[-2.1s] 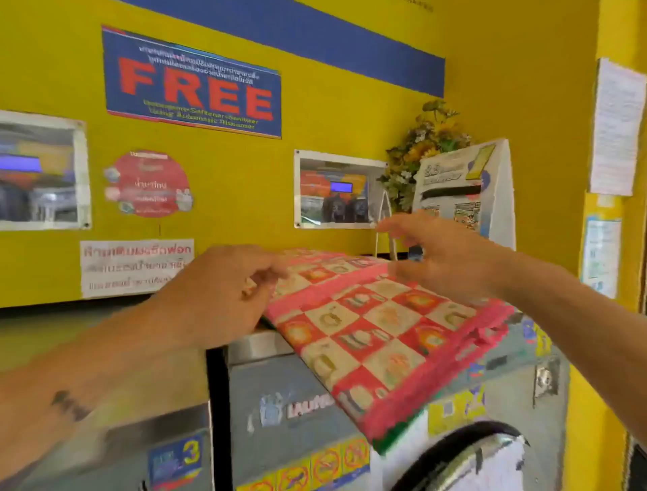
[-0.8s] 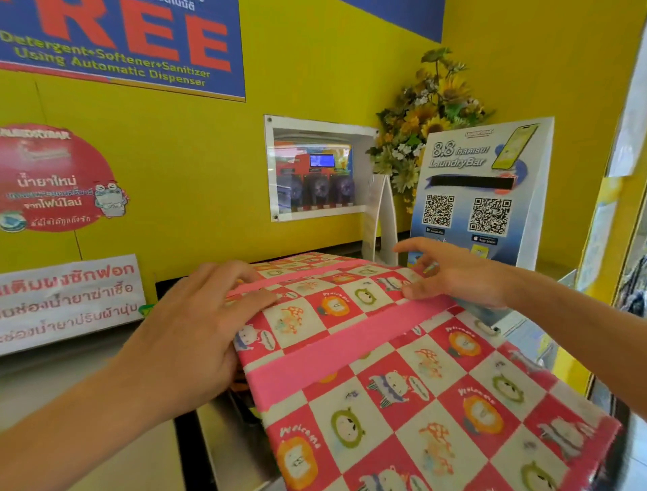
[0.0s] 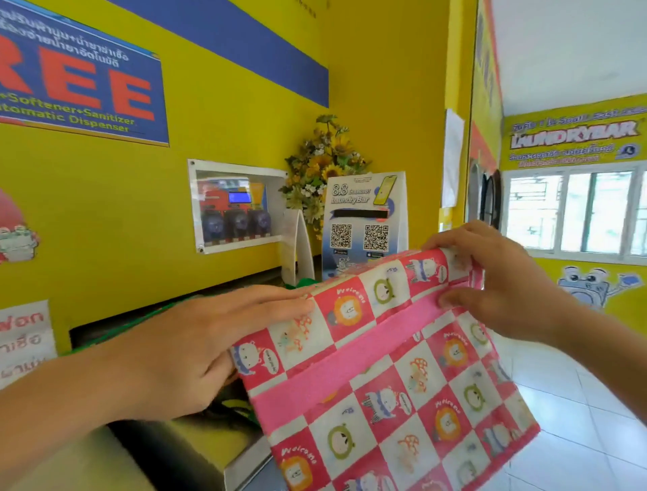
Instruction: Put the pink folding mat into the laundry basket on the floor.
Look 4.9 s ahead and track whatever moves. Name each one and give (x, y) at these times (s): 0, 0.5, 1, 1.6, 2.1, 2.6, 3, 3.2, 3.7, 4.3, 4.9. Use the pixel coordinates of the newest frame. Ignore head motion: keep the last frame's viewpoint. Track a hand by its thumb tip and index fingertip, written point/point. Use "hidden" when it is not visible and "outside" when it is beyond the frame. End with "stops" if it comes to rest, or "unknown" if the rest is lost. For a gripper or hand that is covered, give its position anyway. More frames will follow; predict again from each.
pink checkered folding mat: (379, 359) (486, 380) outside outside outside outside outside outside outside outside outside
left hand: (255, 345)/(312, 313) (401, 360)/(427, 250) outside outside outside outside outside outside outside outside outside
right hand: (437, 299)/(424, 249) (602, 301)/(631, 243) outside outside outside outside outside outside outside outside outside

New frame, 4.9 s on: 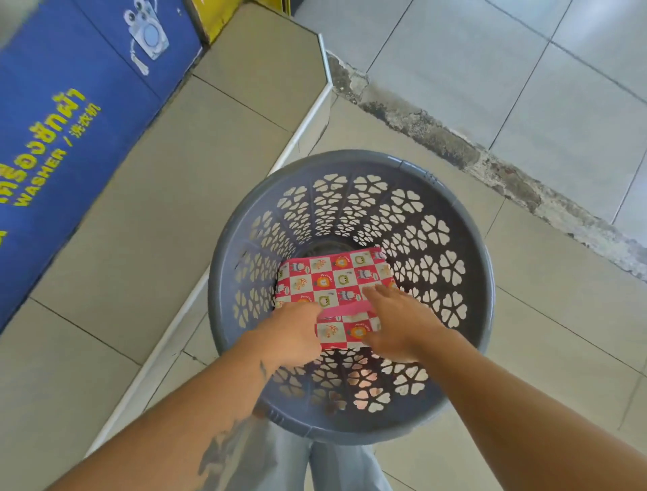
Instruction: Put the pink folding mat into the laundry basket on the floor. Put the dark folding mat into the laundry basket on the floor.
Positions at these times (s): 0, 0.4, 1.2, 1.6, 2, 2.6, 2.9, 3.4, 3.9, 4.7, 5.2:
pink checkered folding mat: (336, 292) (321, 331) stops
left hand: (318, 339)/(328, 322) (210, 304)/(246, 246) unknown
right hand: (361, 332)/(363, 280) (351, 317)/(363, 225) unknown

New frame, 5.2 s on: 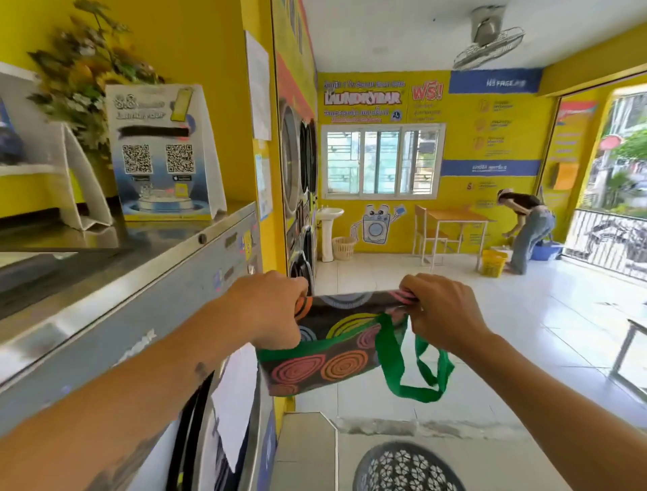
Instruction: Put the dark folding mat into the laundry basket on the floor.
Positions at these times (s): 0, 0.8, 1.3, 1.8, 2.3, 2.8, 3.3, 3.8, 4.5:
dark folding mat with colorful circles: (339, 332) (400, 403) (409, 431) (408, 454) (407, 481) outside outside outside outside
left hand: (288, 327)/(295, 305) (372, 429)/(382, 409) (378, 490)/(394, 450) (396, 488)/(408, 454) outside/(405, 468) outside outside outside outside
right hand: (407, 305)/(407, 300) (453, 389)/(446, 396) (459, 442)/(453, 424) (458, 465)/(444, 445) (445, 468)/(439, 460) outside/(429, 484) outside outside outside

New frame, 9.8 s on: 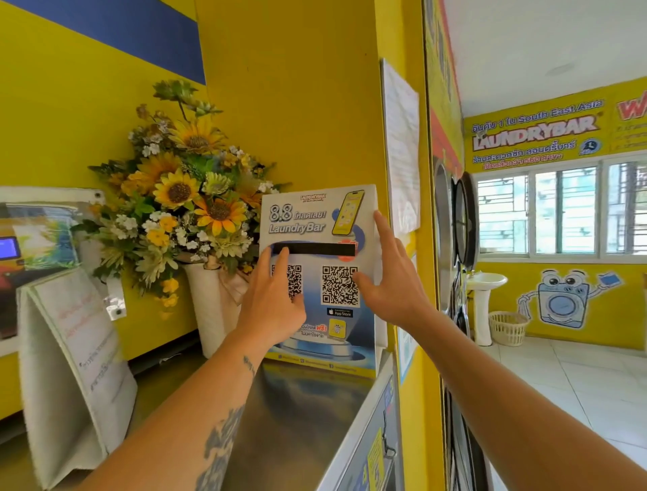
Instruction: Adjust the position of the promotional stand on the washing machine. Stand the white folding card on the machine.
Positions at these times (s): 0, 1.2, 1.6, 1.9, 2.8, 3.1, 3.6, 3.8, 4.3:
promotional stand with QR codes: (318, 281) (286, 294) stops
white folding card: (76, 373) (76, 373) (76, 373) (85, 372) (70, 360) (65, 358) (41, 361) stops
left hand: (300, 289)/(283, 244) (147, 288)/(177, 258) (59, 353)/(47, 295) (90, 353)/(49, 282) (28, 374)/outside outside outside outside outside
right hand: (356, 272)/(380, 211) (228, 285)/(247, 238) (123, 320)/(132, 276) (107, 315)/(108, 269) (106, 314)/(107, 257) (100, 320)/(103, 259) (70, 332)/(74, 262) (70, 332)/(79, 261) (69, 332)/(89, 254)

